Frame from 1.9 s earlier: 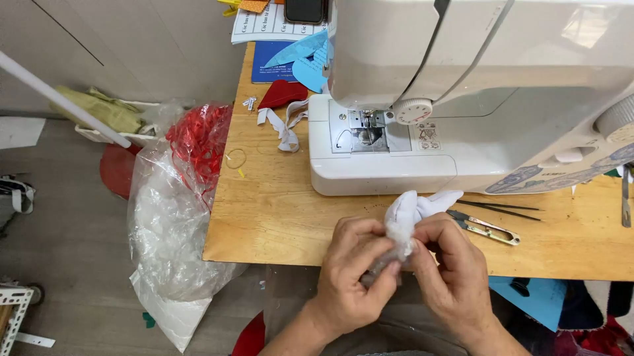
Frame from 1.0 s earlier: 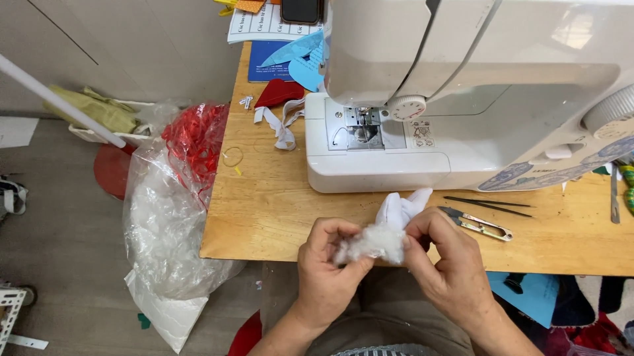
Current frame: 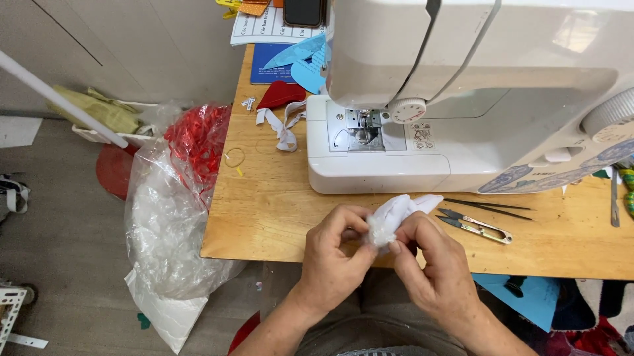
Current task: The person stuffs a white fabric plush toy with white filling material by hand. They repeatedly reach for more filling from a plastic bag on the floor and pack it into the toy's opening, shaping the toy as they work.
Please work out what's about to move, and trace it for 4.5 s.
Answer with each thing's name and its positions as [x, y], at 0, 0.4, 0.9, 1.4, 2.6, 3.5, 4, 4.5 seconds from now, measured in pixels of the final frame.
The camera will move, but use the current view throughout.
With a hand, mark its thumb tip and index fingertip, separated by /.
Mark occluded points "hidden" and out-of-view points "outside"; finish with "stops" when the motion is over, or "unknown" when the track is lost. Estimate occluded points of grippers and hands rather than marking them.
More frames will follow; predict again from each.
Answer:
white fabric plush toy with red loop: [398, 212] [404, 207] [413, 210] [405, 207] [433, 228] [448, 225] [428, 206] [451, 225]
wad of white filling: [379, 234] [395, 239] [390, 240] hidden hidden hidden hidden hidden
left hand: [376, 241]/[364, 232] [376, 245]/[390, 235] [396, 244]/[394, 241] [392, 243]/[394, 221] [398, 258]/[415, 231] [397, 245]/[397, 249] [397, 252]/[420, 234] [426, 286]/[429, 266]
right hand: [396, 244]/[403, 254] [406, 236]/[411, 244] [403, 244]/[414, 256] [430, 272]/[446, 272] [459, 221]/[435, 177] [474, 233]/[459, 185] [429, 215]/[406, 196] [453, 243]/[474, 162]

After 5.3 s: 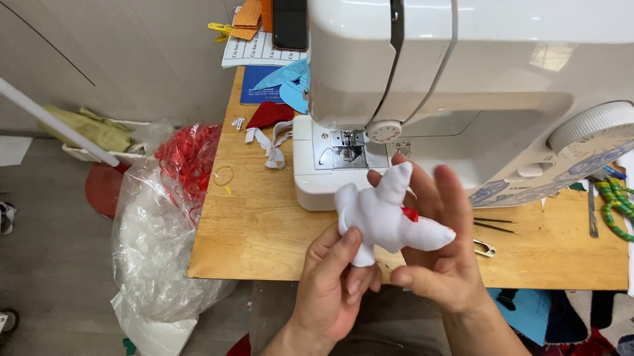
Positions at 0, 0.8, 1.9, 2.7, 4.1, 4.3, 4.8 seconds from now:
white fabric plush toy with red loop: [384, 218] [396, 227] [403, 238] [399, 237] [401, 239] [406, 233] [397, 245]
left hand: [353, 234]/[370, 241] [369, 258]/[375, 291] [385, 273]/[394, 240] [362, 284]/[401, 236] [415, 275]/[402, 228] [366, 249]/[392, 227] [405, 272]/[389, 222]
right hand: [402, 279]/[443, 170] [403, 270]/[390, 209] [428, 237]/[411, 214] [423, 242]/[412, 189] [447, 245]/[433, 223] [437, 243]/[435, 217] [430, 235]/[429, 216]

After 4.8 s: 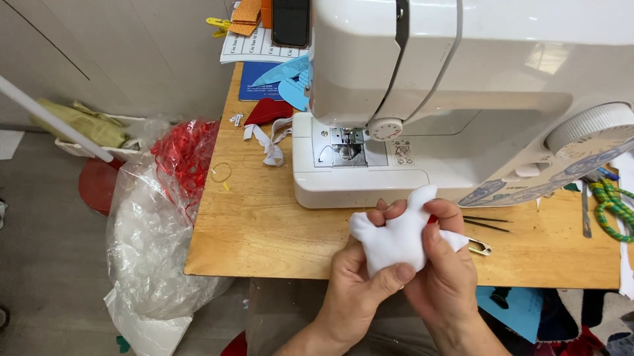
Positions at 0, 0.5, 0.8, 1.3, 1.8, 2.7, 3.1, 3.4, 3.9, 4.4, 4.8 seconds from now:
white fabric plush toy with red loop: [398, 240] [405, 235] [401, 245] [394, 232] [395, 238] [373, 257] [359, 256] [357, 265] [371, 248] [368, 257] [371, 252]
left hand: [406, 267]/[391, 218] [406, 268]/[401, 238] [411, 280]/[404, 284] [377, 246]/[384, 209] [341, 260]/[349, 254] [371, 270]/[359, 233] [339, 265]/[341, 257] [352, 259]/[342, 247] [360, 268]/[341, 222] [348, 270]/[354, 240] [359, 251]/[345, 230]
right hand: [432, 231]/[430, 212] [442, 210]/[427, 197] [428, 218]/[414, 209] [421, 236]/[425, 215] [431, 219]/[425, 188] [396, 238]/[394, 209] [388, 251]/[381, 223] [375, 268]/[368, 248] [397, 233]/[392, 228] [386, 255]/[392, 242] [380, 269]/[394, 259]

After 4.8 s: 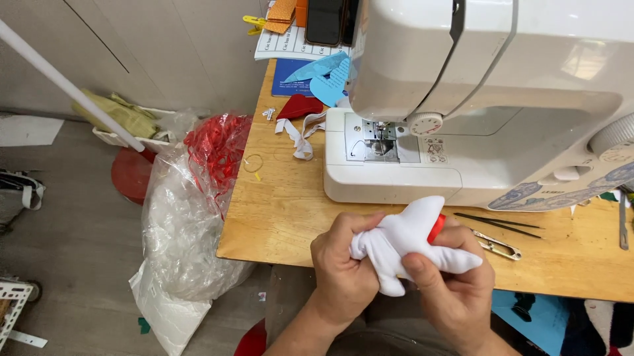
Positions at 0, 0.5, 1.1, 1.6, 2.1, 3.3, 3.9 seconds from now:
white fabric plush toy with red loop: [404, 243] [398, 246] [390, 229] [362, 235] [349, 230] [382, 239] [383, 234]
left hand: [393, 241]/[380, 220] [396, 244]/[374, 236] [374, 250]/[354, 218] [371, 272]/[364, 238] [362, 263]/[359, 234] [216, 240]/[214, 238] [199, 242]/[199, 232]
right hand: [413, 260]/[426, 251] [406, 266]/[424, 262] [409, 262]/[421, 255] [387, 257]/[386, 247] [379, 244]/[379, 242] [418, 234]/[418, 231] [416, 228]/[418, 227]

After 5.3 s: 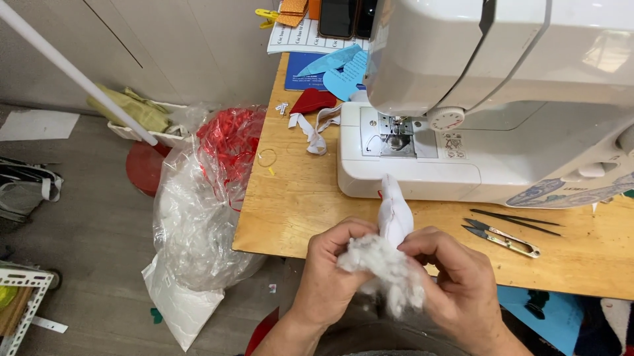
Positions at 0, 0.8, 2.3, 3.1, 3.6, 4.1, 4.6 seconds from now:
white fabric plush toy with red loop: [393, 216] [407, 220] [404, 220] [397, 228] [413, 217] [403, 225] [413, 224]
wad of white filling: [383, 269] [387, 268] [396, 272] [372, 262] [392, 259] [370, 243] [383, 254]
left hand: [394, 265]/[380, 242] [383, 264]/[391, 261] [380, 244]/[387, 250] [373, 259]/[363, 244] [379, 274]/[400, 255] [375, 243]/[364, 224] [390, 259]/[389, 235]
right hand: [400, 262]/[401, 256] [403, 261]/[402, 260] [406, 259]/[403, 255] [388, 268]/[392, 272] [405, 257]/[405, 258] [392, 259]/[397, 266] [389, 256]/[397, 266]

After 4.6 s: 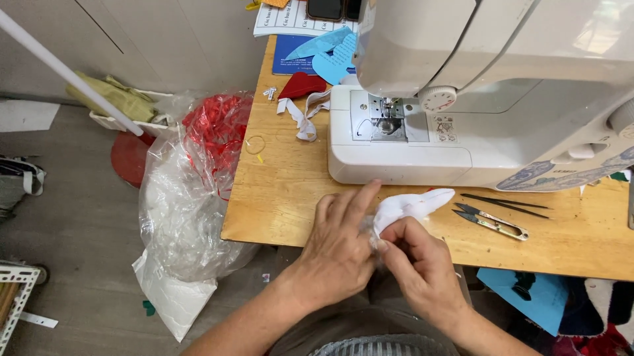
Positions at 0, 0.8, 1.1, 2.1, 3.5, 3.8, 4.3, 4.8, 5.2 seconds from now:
white fabric plush toy with red loop: [403, 210] [440, 209] [437, 210] [403, 203] [392, 209] [395, 206] [396, 216] [395, 211] [411, 203]
wad of white filling: [373, 240] [399, 248] [407, 252] [403, 247] [363, 230] [375, 247] [377, 265] [372, 252] [386, 236]
left hand: [380, 246]/[379, 222] [388, 239]/[380, 222] [429, 275]/[396, 254] [388, 235]/[389, 227] [371, 222]/[359, 219] [374, 244]/[369, 217] [386, 241]/[377, 219] [372, 229]/[381, 214] [387, 222]/[373, 197]
right hand: [379, 243]/[387, 253] [447, 212]/[429, 169] [449, 212]/[428, 183] [421, 237]/[425, 233] [384, 242]/[390, 252] [396, 238]/[404, 245] [395, 251]/[402, 255] [387, 245]/[392, 252] [410, 234]/[413, 241]

